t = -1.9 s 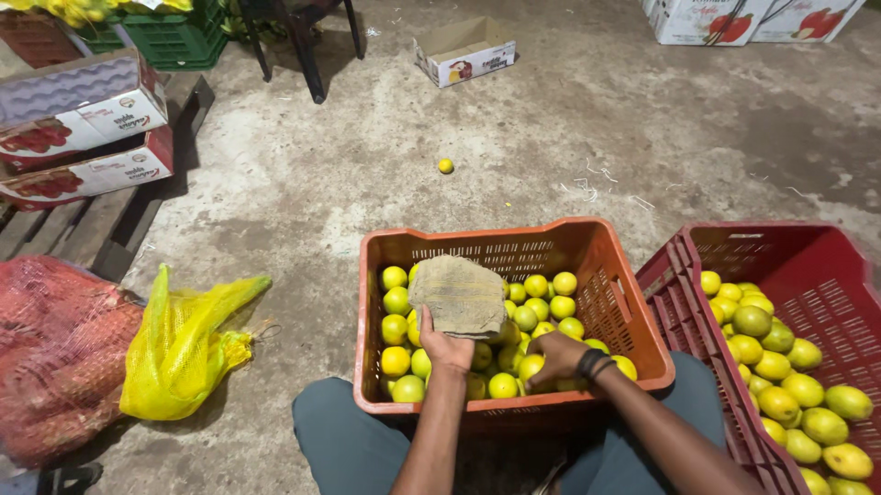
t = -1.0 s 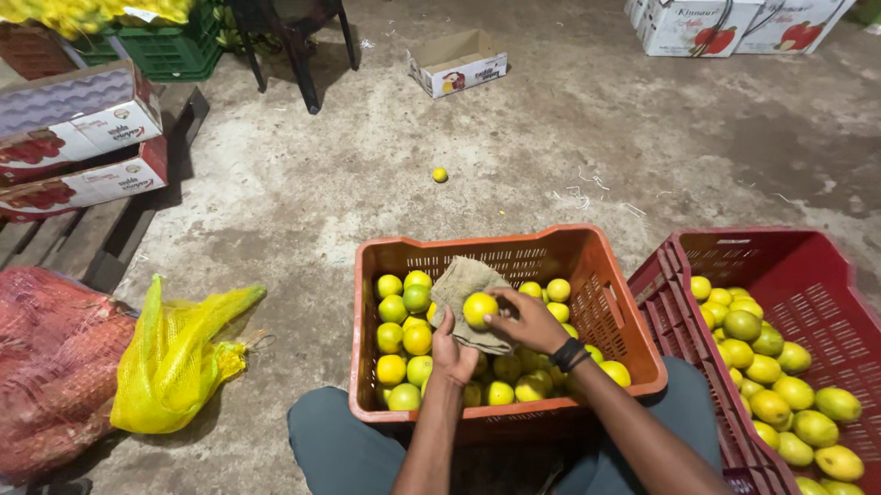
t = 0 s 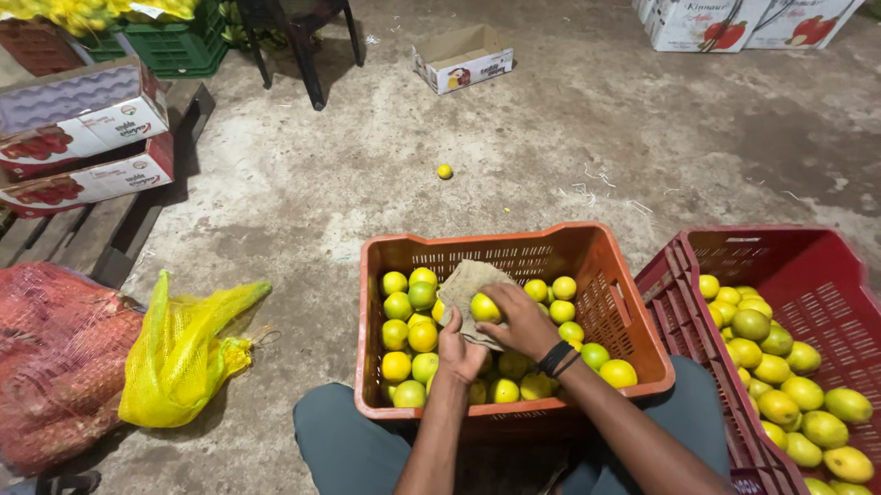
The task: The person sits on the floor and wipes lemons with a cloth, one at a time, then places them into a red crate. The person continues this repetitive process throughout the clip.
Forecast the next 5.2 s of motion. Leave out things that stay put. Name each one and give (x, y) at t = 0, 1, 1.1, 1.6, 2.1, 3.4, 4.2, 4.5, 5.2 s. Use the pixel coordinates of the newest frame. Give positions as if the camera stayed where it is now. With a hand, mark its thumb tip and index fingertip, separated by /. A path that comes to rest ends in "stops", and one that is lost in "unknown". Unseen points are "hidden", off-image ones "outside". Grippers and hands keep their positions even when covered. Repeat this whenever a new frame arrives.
beige cloth: (465, 289) (463, 289) (463, 287) (460, 290) (465, 287) (461, 279) (467, 292) (479, 285) (473, 306)
yellow lemon: (485, 307) (484, 300) (482, 308) (481, 309) (471, 318) (483, 296) (494, 287) (494, 312) (486, 289)
right hand: (478, 326)/(483, 290) (474, 319)/(476, 287) (475, 325)/(473, 293) (475, 325)/(478, 292) (475, 336)/(476, 300) (478, 312)/(477, 279) (486, 314)/(494, 266) (498, 332)/(489, 295) (498, 311)/(482, 272)

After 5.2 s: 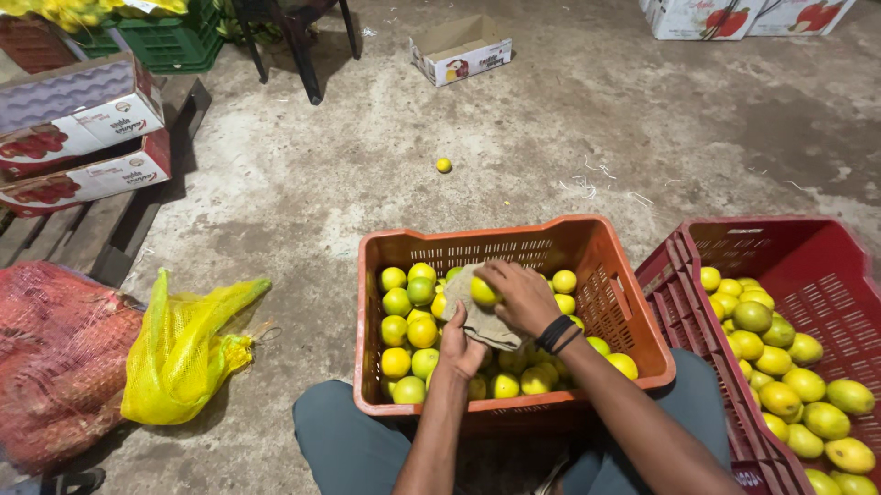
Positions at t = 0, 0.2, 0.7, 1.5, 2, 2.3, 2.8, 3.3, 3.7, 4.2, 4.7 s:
beige cloth: (472, 305) (475, 311) (478, 316) (478, 286) (475, 313) (477, 286) (476, 283) (476, 283) (470, 300) (469, 302) (475, 313)
yellow lemon: (485, 289) (486, 293) (486, 287) (486, 325) (483, 302) (487, 311) (477, 314) (480, 317) (485, 299) (487, 292) (489, 285)
right hand: (497, 311)/(480, 271) (488, 320)/(481, 278) (492, 313)/(478, 272) (489, 345)/(471, 310) (484, 327)/(475, 288) (493, 331)/(477, 293) (478, 334)/(470, 293) (489, 335)/(480, 297) (481, 319)/(489, 278) (496, 316)/(487, 279) (489, 312)/(482, 275)

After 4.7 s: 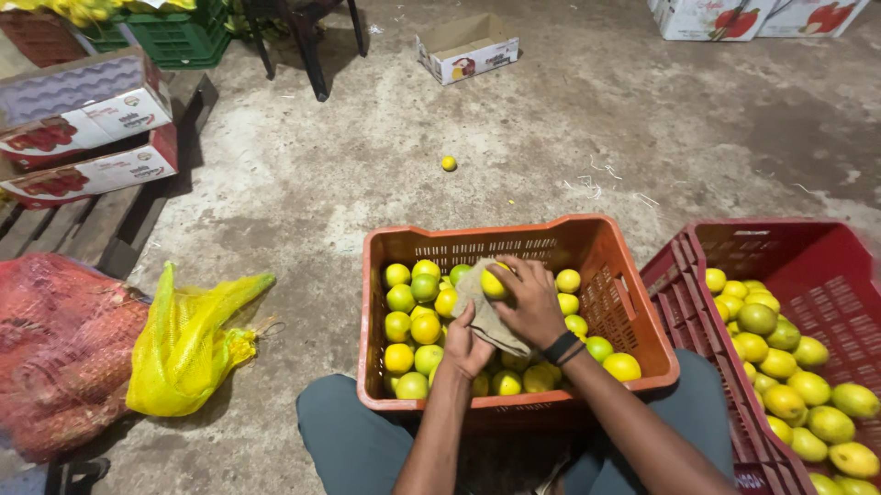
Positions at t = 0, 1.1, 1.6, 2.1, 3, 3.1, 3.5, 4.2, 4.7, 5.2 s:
beige cloth: (480, 308) (486, 281) (485, 282) (481, 281) (484, 301) (494, 301) (486, 299) (477, 291) (493, 304) (478, 280)
yellow lemon: (496, 281) (489, 321) (485, 327) (484, 315) (518, 306) (563, 293) (744, 320) hidden hidden hidden
yellow-green lemon: hidden hidden hidden hidden hidden hidden hidden hidden (542, 275) (479, 311)
left hand: (469, 299)/(487, 288) (464, 299)/(490, 293) (463, 303)/(492, 300) (461, 303)/(486, 294) (459, 301)/(482, 287) (458, 302)/(480, 287) (451, 304)/(467, 287) (442, 302)/(456, 283) (461, 298)/(484, 288) (457, 299)/(478, 290)
right hand: (496, 307)/(490, 271) (490, 338)/(475, 299) (483, 341)/(477, 302) (482, 331)/(484, 294) (521, 330)/(527, 289) (563, 316)/(575, 275) (613, 291)/(627, 261) (518, 369)/(525, 351) (543, 293)/(551, 260) (486, 330)/(482, 303)

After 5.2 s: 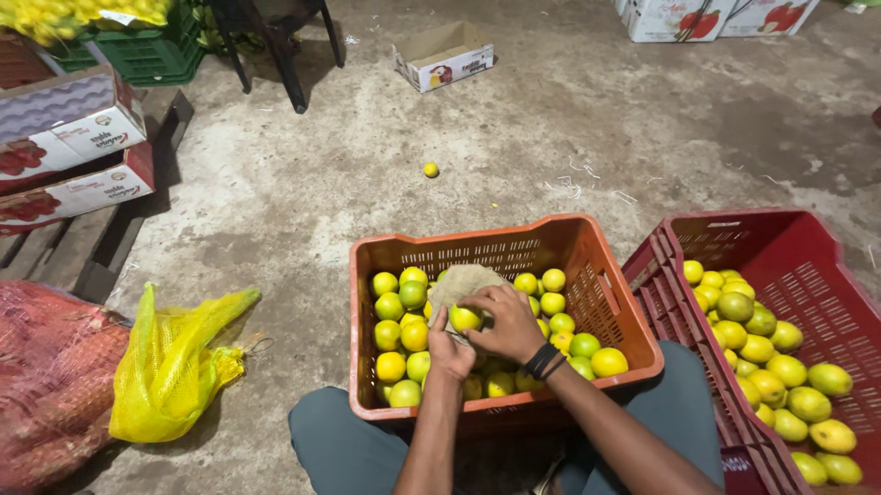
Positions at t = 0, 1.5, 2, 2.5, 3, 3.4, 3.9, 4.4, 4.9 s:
beige cloth: (463, 286) (452, 284) (448, 290) (448, 288) (459, 293) (457, 284) (464, 290) (471, 314) (471, 320)
yellow-green lemon: (465, 316) (465, 302) (466, 298) (471, 292) (482, 299) (472, 313) (481, 309) (481, 295) (485, 301)
left hand: (443, 306)/(464, 295) (435, 303)/(455, 287) (435, 305)/(454, 287) (439, 300)/(462, 284) (438, 301)/(462, 284) (435, 303)/(464, 289) (443, 304)/(467, 288) (451, 305)/(474, 290) (457, 307)/(482, 296)
right hand: (473, 335)/(467, 308) (464, 323)/(468, 285) (467, 319)/(474, 282) (468, 318)/(479, 276) (488, 323)/(478, 279) (475, 332)/(474, 296) (483, 331)/(468, 292) (487, 317)/(477, 276) (488, 323)/(481, 284)

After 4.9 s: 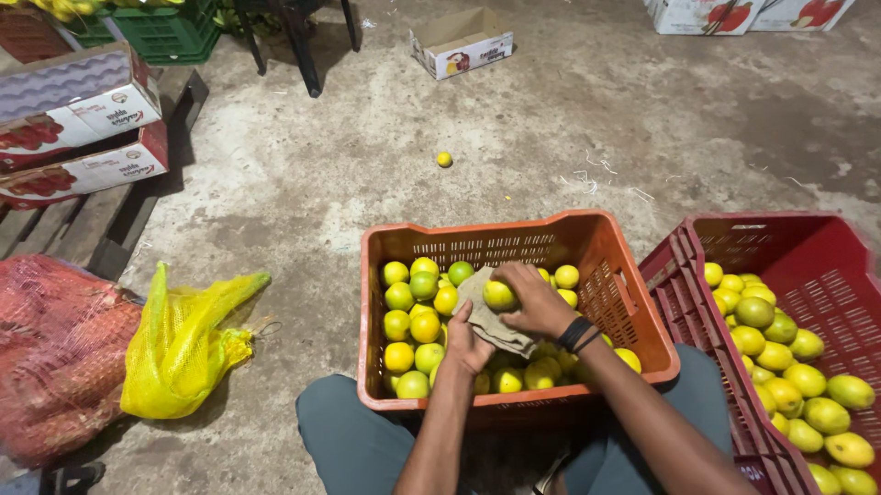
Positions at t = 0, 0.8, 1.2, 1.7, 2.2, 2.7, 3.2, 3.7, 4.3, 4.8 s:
beige cloth: (483, 312) (486, 315) (486, 289) (473, 290) (483, 314) (480, 310) (483, 315) (487, 308) (490, 280) (489, 286)
yellow-green lemon: (500, 294) (493, 307) (495, 317) (491, 304) (492, 293) (491, 294) (499, 297) (504, 290) (492, 321) (489, 314)
right hand: (502, 317)/(496, 277) (503, 324)/(484, 290) (498, 339)/(481, 302) (485, 327)/(475, 289) (505, 312)/(487, 275) (497, 317)/(480, 278) (496, 316)/(497, 281) (500, 311)/(502, 274) (499, 342)/(479, 306) (503, 336)/(484, 294)

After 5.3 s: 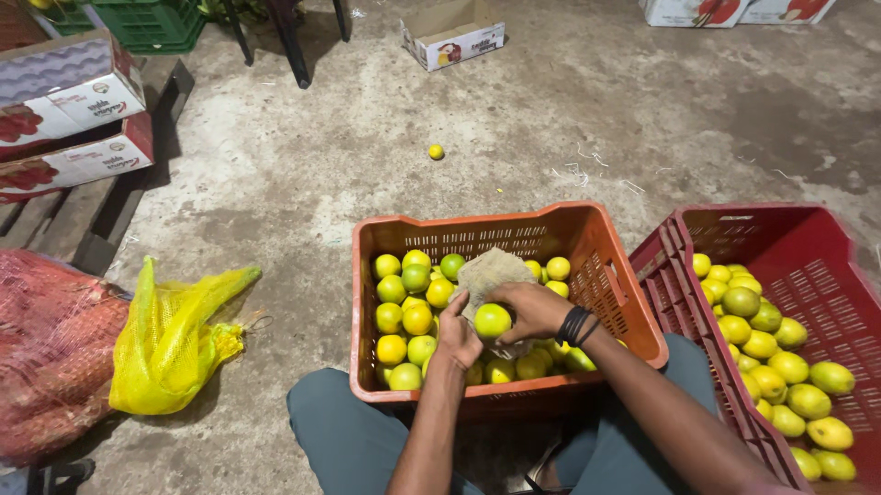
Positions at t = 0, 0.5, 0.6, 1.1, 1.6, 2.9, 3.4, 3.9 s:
beige cloth: (491, 276) (488, 279) (485, 279) (482, 276) (471, 298) (475, 292) stops
yellow-green lemon: (491, 320) (488, 320) (488, 322) (480, 309) (488, 289) (738, 283) hidden hidden
left hand: (466, 291)/(493, 285) (465, 293)/(492, 290) (466, 291)/(492, 290) (460, 294)/(481, 288) (462, 295)/(483, 286) (445, 293)/(464, 279) (437, 292)/(454, 276) (438, 293)/(453, 278)
right hand: (504, 342)/(487, 302) (491, 337)/(482, 299) (494, 341)/(482, 302) (482, 320)/(475, 285) (480, 304)/(483, 271) (612, 274)/(624, 251) (511, 363)/(528, 351) (534, 365)/(519, 348)

